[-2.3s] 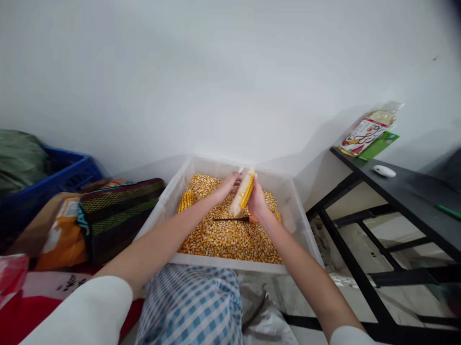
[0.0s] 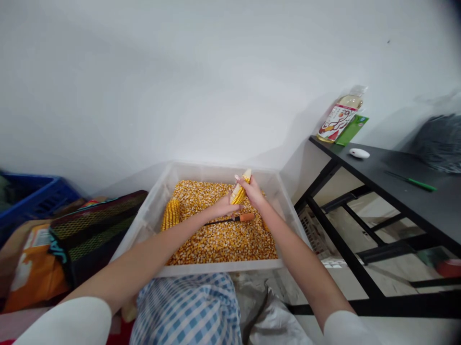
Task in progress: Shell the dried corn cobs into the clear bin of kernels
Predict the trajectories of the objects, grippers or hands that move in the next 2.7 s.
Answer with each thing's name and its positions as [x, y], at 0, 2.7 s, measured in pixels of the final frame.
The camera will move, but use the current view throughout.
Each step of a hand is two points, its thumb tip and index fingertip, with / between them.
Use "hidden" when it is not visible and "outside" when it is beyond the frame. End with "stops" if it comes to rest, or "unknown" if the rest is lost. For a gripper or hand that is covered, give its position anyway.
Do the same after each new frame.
partly shelled corn cob: [240, 190] [202, 195]
left hand: [244, 208]/[241, 200] [200, 171]/[202, 174]
right hand: [239, 179]/[242, 177] [246, 230]/[242, 223]

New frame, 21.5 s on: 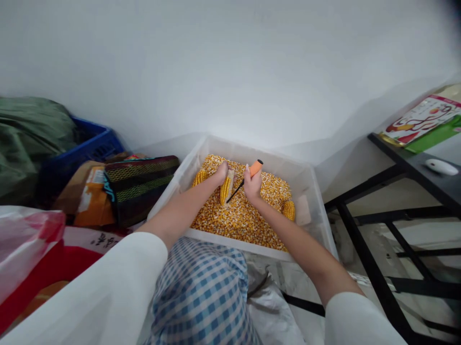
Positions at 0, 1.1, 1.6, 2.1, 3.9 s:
orange-handled screwdriver: [245, 179] [239, 185] [250, 175] [260, 162] [244, 189]
right hand: [248, 168]/[250, 171] [234, 179]/[239, 179] [249, 163]/[253, 168] [264, 151]/[268, 157] [240, 191]/[242, 190]

